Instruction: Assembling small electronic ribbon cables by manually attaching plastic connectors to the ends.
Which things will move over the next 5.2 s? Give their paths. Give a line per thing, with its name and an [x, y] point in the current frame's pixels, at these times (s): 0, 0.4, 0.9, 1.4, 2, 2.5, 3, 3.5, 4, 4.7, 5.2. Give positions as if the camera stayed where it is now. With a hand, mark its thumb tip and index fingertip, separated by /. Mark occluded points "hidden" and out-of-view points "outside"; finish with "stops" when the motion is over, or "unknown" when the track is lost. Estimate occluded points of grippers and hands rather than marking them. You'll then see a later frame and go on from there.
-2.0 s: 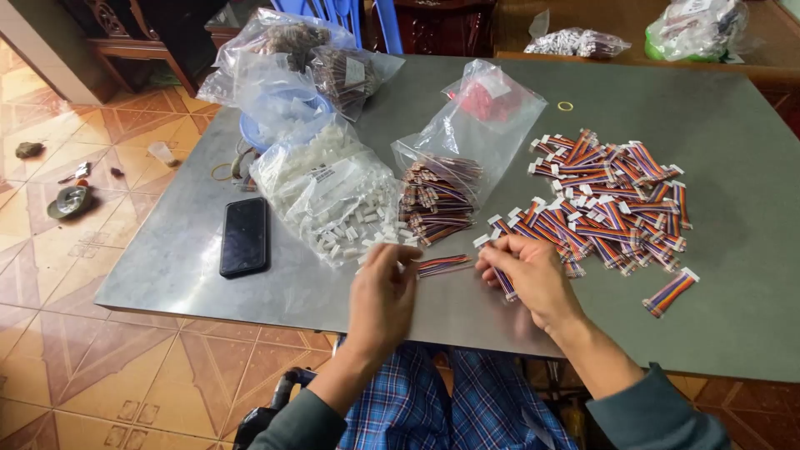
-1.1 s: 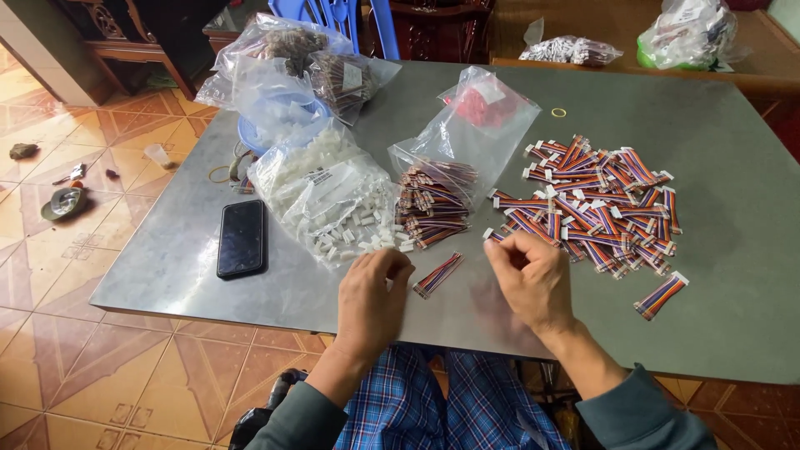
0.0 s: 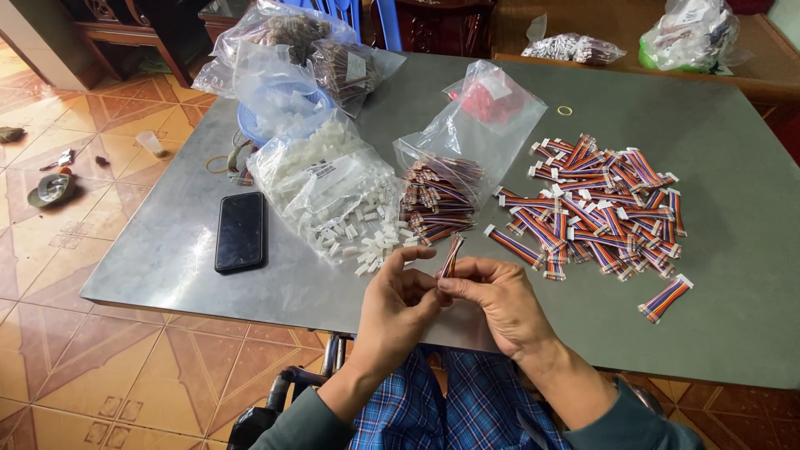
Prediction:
striped ribbon cable: [450, 260] [449, 256] [462, 278] [457, 274] [454, 259] [457, 264] [446, 302] [451, 311] [462, 322] [457, 277] [458, 269]
left hand: [448, 289]/[436, 257] [449, 283]/[438, 248] [458, 305]/[448, 271] [454, 290]/[455, 291] [454, 293]/[431, 282] [454, 298]/[438, 281] [456, 275]/[445, 272] [455, 281]/[444, 281] [443, 288]/[435, 301] [416, 275]/[405, 254] [438, 274]/[438, 263]
right hand: [440, 285]/[440, 281] [439, 282]/[435, 279] [461, 269]/[467, 264] [460, 263]/[455, 256] [449, 283]/[445, 278] [448, 271]/[448, 268] [427, 290]/[434, 295] [433, 299]/[443, 307] [437, 306]/[457, 319] [451, 276]/[450, 282] [451, 268]/[452, 276]

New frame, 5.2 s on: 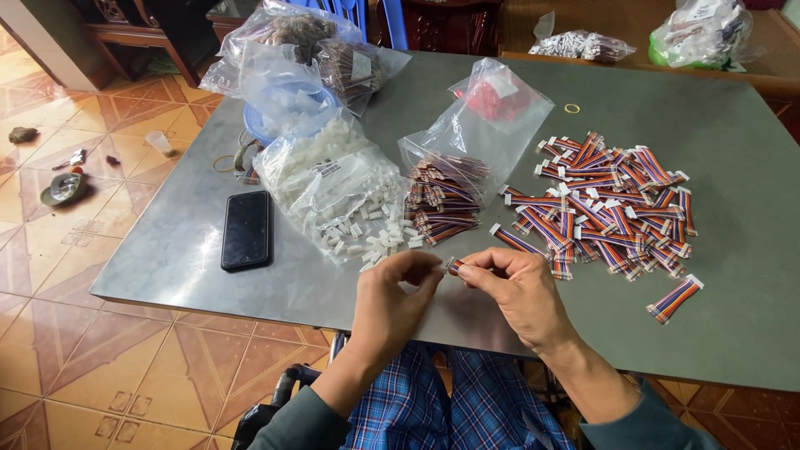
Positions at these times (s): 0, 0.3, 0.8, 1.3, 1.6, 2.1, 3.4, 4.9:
left hand: [442, 275]/[442, 264] [444, 267]/[441, 257] [436, 258]/[446, 246] [440, 262]/[447, 251] [441, 264]/[447, 252] [440, 262]/[449, 254] [453, 268]/[452, 267] [445, 280]/[444, 261]

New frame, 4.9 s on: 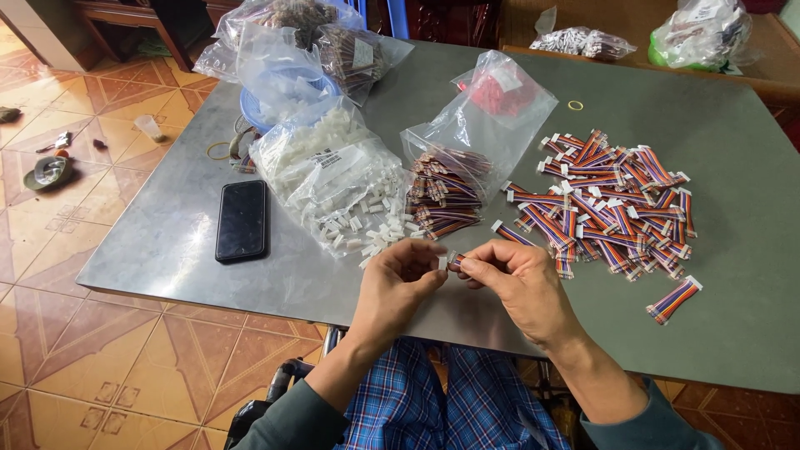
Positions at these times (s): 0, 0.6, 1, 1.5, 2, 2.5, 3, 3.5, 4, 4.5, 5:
left hand: [447, 275]/[445, 255] [439, 254]/[447, 242] [440, 255]/[448, 243] [442, 255]/[449, 245] [443, 256]/[451, 248] [445, 258]/[452, 249] [449, 263]/[451, 250] [448, 273]/[454, 255] stops
right hand: [462, 260]/[462, 270] [459, 264]/[459, 272] [458, 265]/[459, 275] [458, 265]/[459, 275] [461, 265]/[459, 275] [462, 266]/[458, 277] [464, 272]/[465, 282] [463, 275]/[462, 281] [462, 272]/[462, 279] [456, 276]/[461, 281] [460, 269]/[461, 270]

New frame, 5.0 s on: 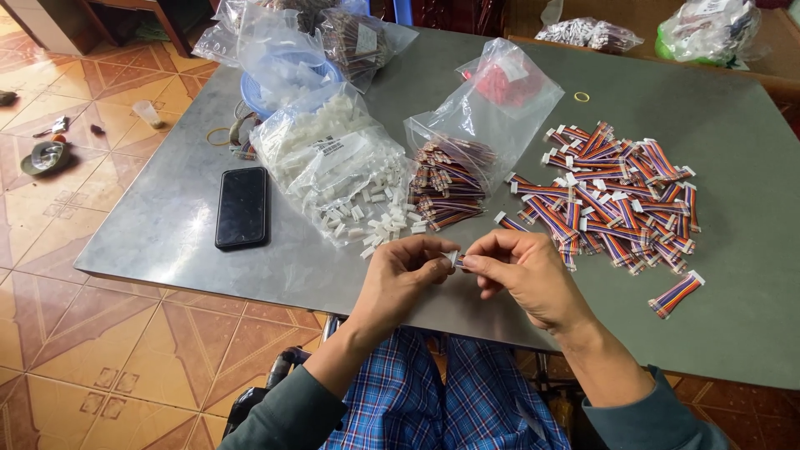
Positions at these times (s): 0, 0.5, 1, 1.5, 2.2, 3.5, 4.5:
striped ribbon cable: [465, 262] [464, 262] [464, 261] [462, 262] [463, 259] [468, 282] [470, 296]
right hand: [464, 260]/[465, 261] [466, 259]/[467, 258] [462, 258]/[465, 259] [461, 257]/[464, 263] [456, 263]/[458, 268] [455, 261]/[455, 264] [456, 274]/[455, 276]

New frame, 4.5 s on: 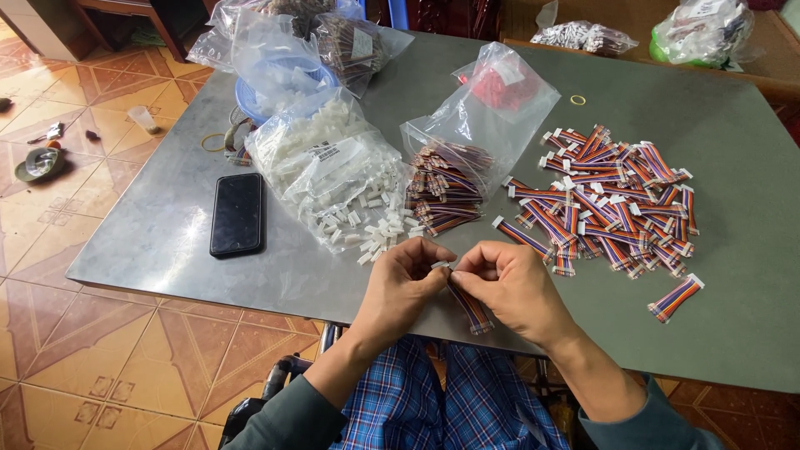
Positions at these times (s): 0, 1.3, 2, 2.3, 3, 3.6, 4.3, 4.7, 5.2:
striped ribbon cable: [468, 301] [457, 270] [458, 266] [460, 269] [462, 263] [456, 267] [469, 267] [467, 268] [529, 256]
small white plastic connector: [441, 265] [449, 265] [446, 261] [448, 265] [446, 254] [448, 254] [447, 253] [448, 255] [493, 242]
left hand: [448, 272]/[453, 260] [444, 265]/[451, 253] [441, 263]/[446, 250] [441, 265]/[447, 252] [444, 253]/[448, 240] [449, 250]/[453, 264] [443, 247]/[448, 263] [446, 250]/[451, 262] [447, 257]/[451, 243]
right hand: [453, 279]/[452, 281] [461, 269]/[463, 270] [453, 263]/[453, 270] [457, 264]/[455, 268] [455, 264]/[454, 272] [452, 258]/[447, 269] [449, 268]/[448, 273] [449, 269]/[447, 278] [498, 254]/[501, 254]

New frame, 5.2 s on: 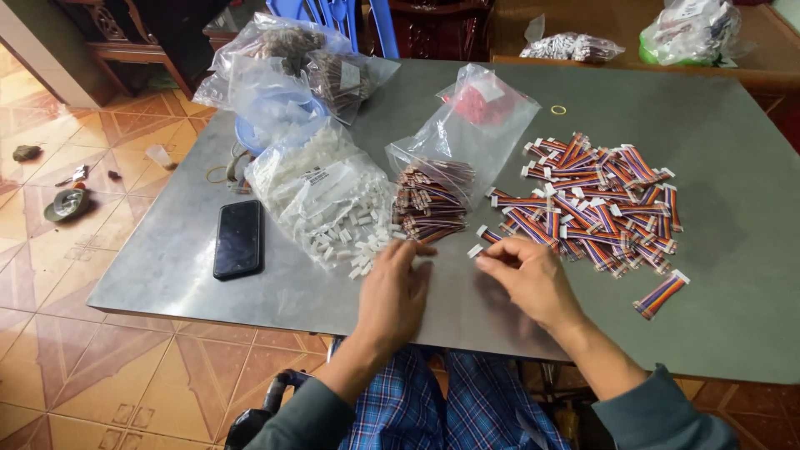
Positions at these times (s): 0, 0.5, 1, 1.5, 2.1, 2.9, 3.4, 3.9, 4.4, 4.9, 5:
striped ribbon cable: [494, 261] [515, 268] [507, 270] [495, 273] stops
striped ribbon cable: hidden hidden [435, 248] [447, 265] [442, 259] [450, 274] [444, 314] [427, 276] [438, 267] stops
left hand: [429, 268]/[432, 254] [419, 245]/[422, 240] [429, 274]/[417, 264] [437, 287]/[438, 294] [438, 285]/[442, 294] [445, 298]/[449, 303] [442, 285]/[437, 284] [425, 264]/[426, 273] [417, 279]/[398, 265] [345, 271]/[337, 268] [354, 262]/[348, 245]
right hand: [479, 262]/[483, 262] [508, 250]/[508, 248] [484, 240]/[490, 244] [436, 263]/[446, 277] [430, 281]/[426, 276] [439, 270]/[451, 289] [418, 302]/[438, 309] [417, 283]/[421, 287] [436, 267]/[438, 278] stops

